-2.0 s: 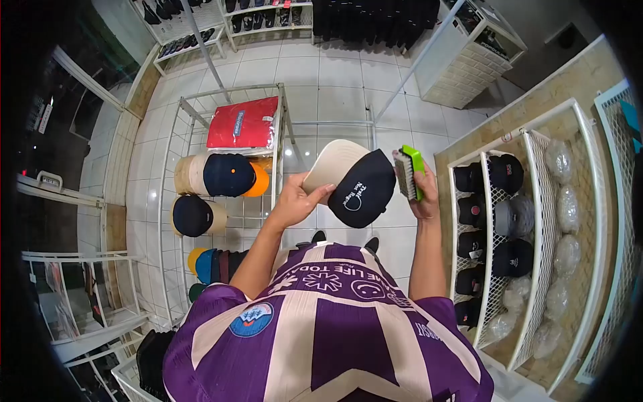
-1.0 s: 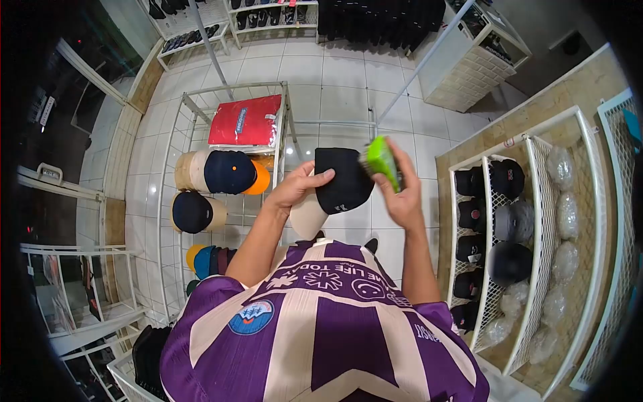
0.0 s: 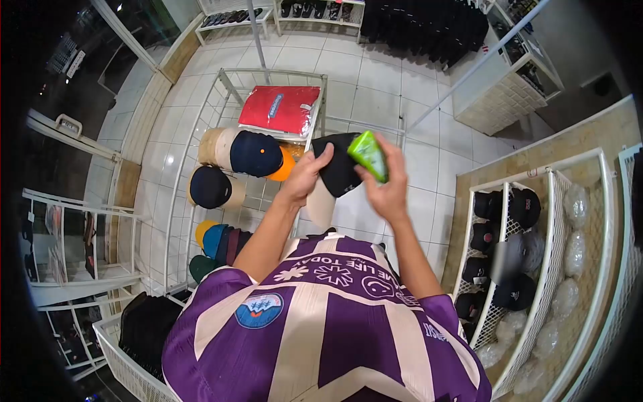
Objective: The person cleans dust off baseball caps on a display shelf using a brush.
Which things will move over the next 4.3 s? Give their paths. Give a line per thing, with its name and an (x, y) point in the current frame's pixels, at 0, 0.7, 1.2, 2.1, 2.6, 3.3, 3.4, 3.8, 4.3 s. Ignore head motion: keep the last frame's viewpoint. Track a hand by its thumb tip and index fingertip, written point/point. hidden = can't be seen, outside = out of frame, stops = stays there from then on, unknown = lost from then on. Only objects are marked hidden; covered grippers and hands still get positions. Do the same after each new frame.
black cap with cream brim: (335, 173) (353, 138) (348, 150) (363, 177) (370, 177) (466, 145) (474, 144) (493, 130) (503, 145)
green cleaning brush: (369, 157) (349, 164) (350, 181) (411, 154) (408, 157) (477, 180) (489, 171) (511, 137) (516, 128)
left hand: (328, 146)/(344, 151) (332, 129)/(356, 138) (330, 125)/(354, 126) (352, 140)/(371, 146) (362, 142)/(380, 150) (461, 135)/(466, 132) (468, 140)/(473, 136) (497, 146)/(496, 137) (503, 152)/(502, 142)
right hand: (361, 168)/(377, 136) (345, 180)/(358, 147) (352, 197)/(361, 163) (402, 157)/(413, 135) (404, 162)/(416, 142) (481, 177)/(478, 165) (489, 174)/(490, 162) (505, 146)/(518, 127) (509, 133)/(516, 119)

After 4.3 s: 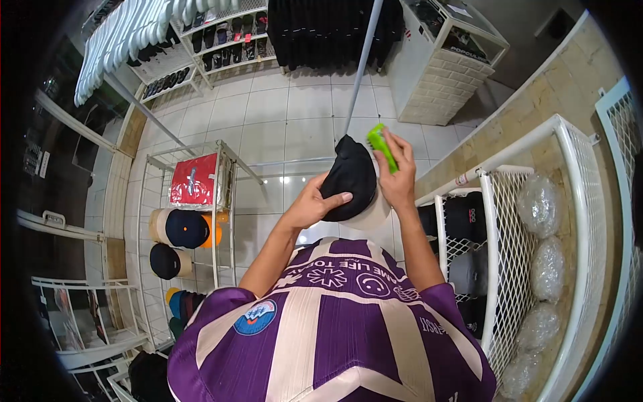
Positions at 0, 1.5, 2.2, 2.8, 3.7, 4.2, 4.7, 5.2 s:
black cap with cream brim: (354, 186) (213, 241) (243, 278) (313, 325) (342, 353) (341, 348) (346, 352) (350, 335)
green cleaning brush: (382, 148) (271, 233) (250, 283) (342, 313) (388, 323) (363, 343) (391, 321) (389, 344)
left hand: (353, 197)/(354, 180) (217, 254)/(216, 224) (248, 292)/(256, 276) (315, 332)/(322, 318) (341, 363)/(350, 338) (345, 354)/(351, 338) (344, 363)/(352, 344) (344, 346)/(345, 332)
right hand: (372, 158)/(378, 134) (270, 226)/(267, 215) (255, 289)/(250, 270) (335, 316)/(346, 302) (381, 325)/(395, 310) (356, 347)/(365, 334) (386, 325)/(397, 309) (380, 346)/(394, 336)

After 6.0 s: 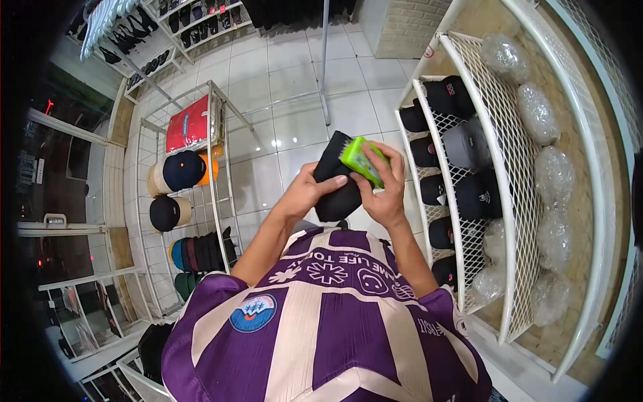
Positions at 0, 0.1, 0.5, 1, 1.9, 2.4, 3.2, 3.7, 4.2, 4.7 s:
black cap with cream brim: (337, 175) (333, 176) (339, 173) (325, 151) (219, 166) (208, 189) (219, 184) (223, 181) (216, 178) (217, 152)
green cleaning brush: (363, 161) (367, 172) (374, 181) (376, 178) (258, 147) (232, 148) (224, 159) (276, 162) (247, 150) (275, 176)
left hand: (345, 181)/(347, 173) (339, 174)/(343, 169) (338, 156)/(347, 158) (294, 142)/(310, 134) (195, 161)/(216, 149) (195, 168)/(214, 161) (207, 165)/(225, 164) (204, 162)/(222, 156) (203, 162)/(221, 156) (190, 136)/(208, 134)
right hand: (353, 176)/(360, 149) (359, 182)/(374, 155) (366, 188)/(381, 166) (366, 187)/(386, 166) (248, 156)/(269, 121) (222, 160)/(238, 125) (224, 172)/(228, 133) (265, 159)/(284, 139) (235, 156)/(255, 130) (252, 178)/(287, 152)

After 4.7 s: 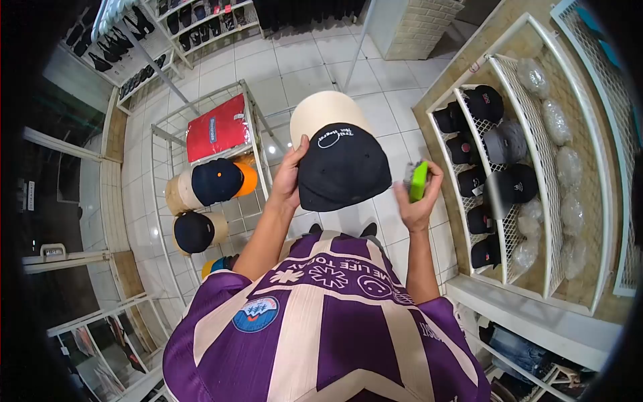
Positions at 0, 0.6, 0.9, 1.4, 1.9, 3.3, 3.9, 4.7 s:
black cap with cream brim: (340, 156) (353, 155) (359, 162) (356, 172) (360, 182) (359, 182) (357, 176) (348, 159)
green cleaning brush: (418, 181) (411, 159) (415, 158) (416, 159) (388, 149) (390, 152) (385, 154) (409, 145)
left hand: (302, 137)/(319, 135) (300, 143)/(309, 157) (297, 148)/(290, 136) (329, 156)/(320, 170) (345, 173)/(336, 177) (337, 177)/(331, 175) (340, 177)/(336, 174) (319, 164)/(314, 163)
right hand: (390, 184)/(426, 158) (395, 170)/(397, 146) (398, 164)/(396, 146) (399, 163)/(398, 156) (377, 152)/(398, 140) (383, 148)/(408, 149) (375, 154)/(395, 150) (399, 142)/(418, 137)

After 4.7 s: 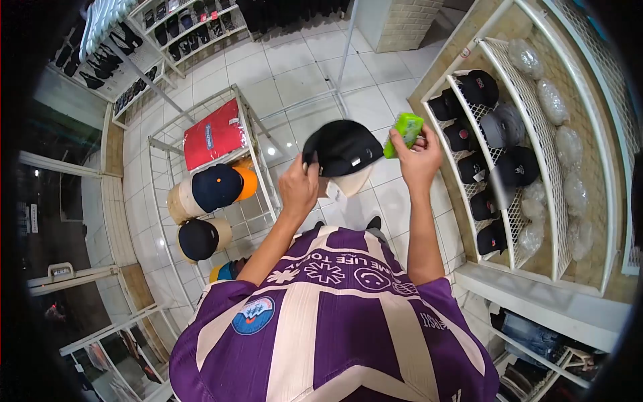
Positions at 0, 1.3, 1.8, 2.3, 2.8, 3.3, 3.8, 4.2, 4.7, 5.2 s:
black cap with cream brim: (344, 154) (342, 168) (339, 185) (343, 179) (341, 190) (337, 180) (340, 167) (341, 148) (338, 183) (334, 127)
green cleaning brush: (404, 135) (369, 150) (357, 153) (379, 147) (353, 154) (376, 148) (391, 162) (388, 154) (365, 158) (385, 156)
left hand: (315, 161)/(310, 160) (326, 161)/(333, 139) (331, 173)/(339, 147) (329, 175)/(341, 151) (326, 180)/(339, 158) (320, 177)/(331, 156) (328, 175)/(323, 156) (329, 182)/(305, 156) (329, 167)/(327, 154) (306, 138)/(311, 139)
right hand: (393, 133)/(412, 126) (362, 156)/(377, 126) (347, 159)/(370, 127) (367, 148)/(386, 126) (344, 159)/(361, 131) (370, 149)/(382, 130) (394, 156)/(378, 145) (388, 149)/(382, 135) (361, 166)/(351, 139) (384, 165)/(386, 124)

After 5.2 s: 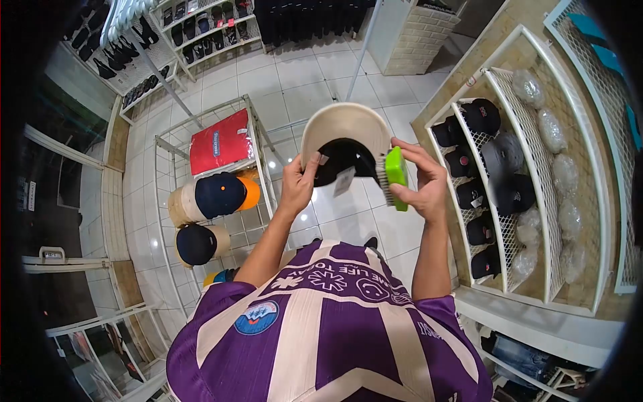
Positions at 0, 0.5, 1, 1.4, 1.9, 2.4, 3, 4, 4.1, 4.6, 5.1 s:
black cap with cream brim: (346, 148) (347, 183) (350, 189) (352, 185) (355, 161) (347, 185) (345, 192) (348, 176) (345, 177) (348, 189) (344, 197)
green cleaning brush: (394, 179) (350, 151) (356, 152) (363, 152) (383, 161) (371, 151) (348, 164) (395, 159) (389, 164) (366, 153) (349, 169)
left hand: (319, 156)/(323, 157) (336, 175)/(334, 183) (344, 179)/(340, 185) (340, 176)/(340, 182) (335, 170)/(339, 167) (337, 176)/(337, 179) (334, 174)/(333, 177) (328, 167)/(333, 170) (327, 169)/(331, 172) (340, 178)/(341, 178) (340, 183)/(337, 183)
right hand: (392, 187)/(397, 148) (347, 153)/(363, 130) (348, 152)/(366, 131) (357, 152)/(373, 131) (373, 159)/(389, 139) (364, 156)/(381, 135) (341, 175)/(351, 145) (380, 163)/(401, 145) (377, 166)/(397, 147) (359, 161)/(372, 136) (347, 176)/(357, 149)

